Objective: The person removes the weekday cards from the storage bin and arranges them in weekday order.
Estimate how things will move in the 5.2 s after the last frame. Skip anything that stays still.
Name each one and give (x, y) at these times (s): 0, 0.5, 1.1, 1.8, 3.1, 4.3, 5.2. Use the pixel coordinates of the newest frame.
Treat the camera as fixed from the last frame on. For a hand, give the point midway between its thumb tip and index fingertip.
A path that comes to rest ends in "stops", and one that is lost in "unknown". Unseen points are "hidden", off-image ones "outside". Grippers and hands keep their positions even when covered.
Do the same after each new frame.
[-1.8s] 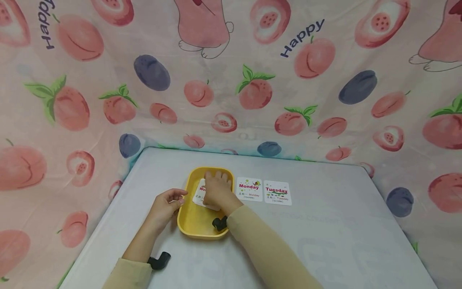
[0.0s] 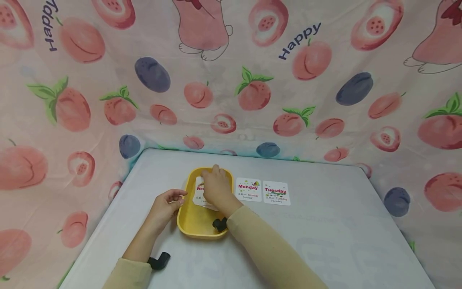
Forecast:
Wednesday card: (207, 191) (207, 191) (207, 188) (219, 183) (256, 185) (297, 193) (305, 196)
right hand: (205, 182) (207, 180) (211, 177) (222, 170) (261, 171) (300, 180) (307, 185)

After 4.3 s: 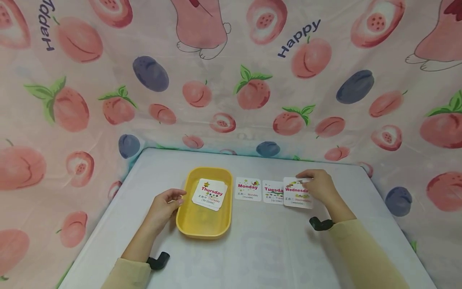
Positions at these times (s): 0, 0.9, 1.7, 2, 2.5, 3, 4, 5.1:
right hand: (301, 180) (307, 184) (306, 184) (306, 183) (304, 183) (302, 178) (264, 174) (228, 171)

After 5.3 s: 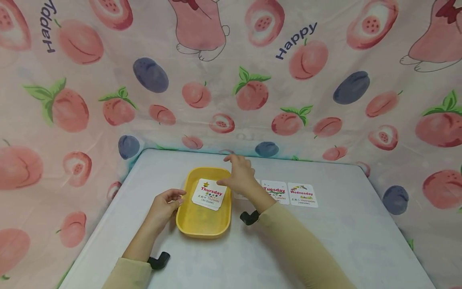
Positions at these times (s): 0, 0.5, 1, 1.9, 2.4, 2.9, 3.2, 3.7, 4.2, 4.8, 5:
right hand: (222, 171) (209, 169) (202, 175) (207, 187) (205, 189) (206, 191) (206, 193) (206, 188) (205, 184) (207, 181) (210, 180)

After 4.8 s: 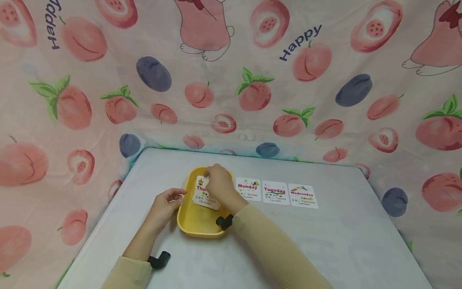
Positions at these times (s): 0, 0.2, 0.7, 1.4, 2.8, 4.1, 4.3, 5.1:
Thursday card: (208, 192) (208, 193) (211, 191) (232, 191) (249, 217) stops
right hand: (208, 180) (211, 180) (216, 176) (237, 176) (252, 202) (251, 202) (252, 201) (248, 185)

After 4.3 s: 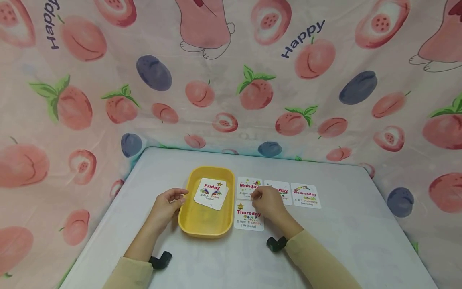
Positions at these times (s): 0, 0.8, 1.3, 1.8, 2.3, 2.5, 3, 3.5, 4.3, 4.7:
right hand: (254, 200) (250, 185) (241, 179) (226, 177) (213, 176) (209, 177) (204, 181) (205, 187) stops

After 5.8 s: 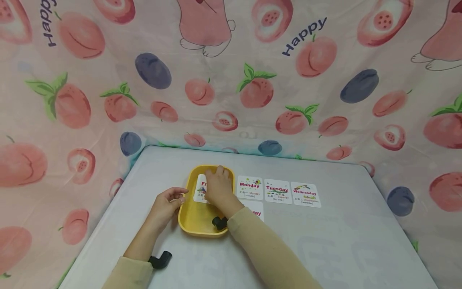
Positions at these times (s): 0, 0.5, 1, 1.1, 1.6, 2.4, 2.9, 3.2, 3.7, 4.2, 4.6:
Friday card: (209, 189) (208, 189) (204, 189) (205, 189) (203, 184) (222, 185) (238, 187) (247, 190) (266, 199) (278, 210) (282, 215)
right hand: (208, 184) (209, 179) (210, 178) (209, 177) (210, 172) (228, 172) (244, 174) (255, 176) (273, 185) (283, 196) (286, 202)

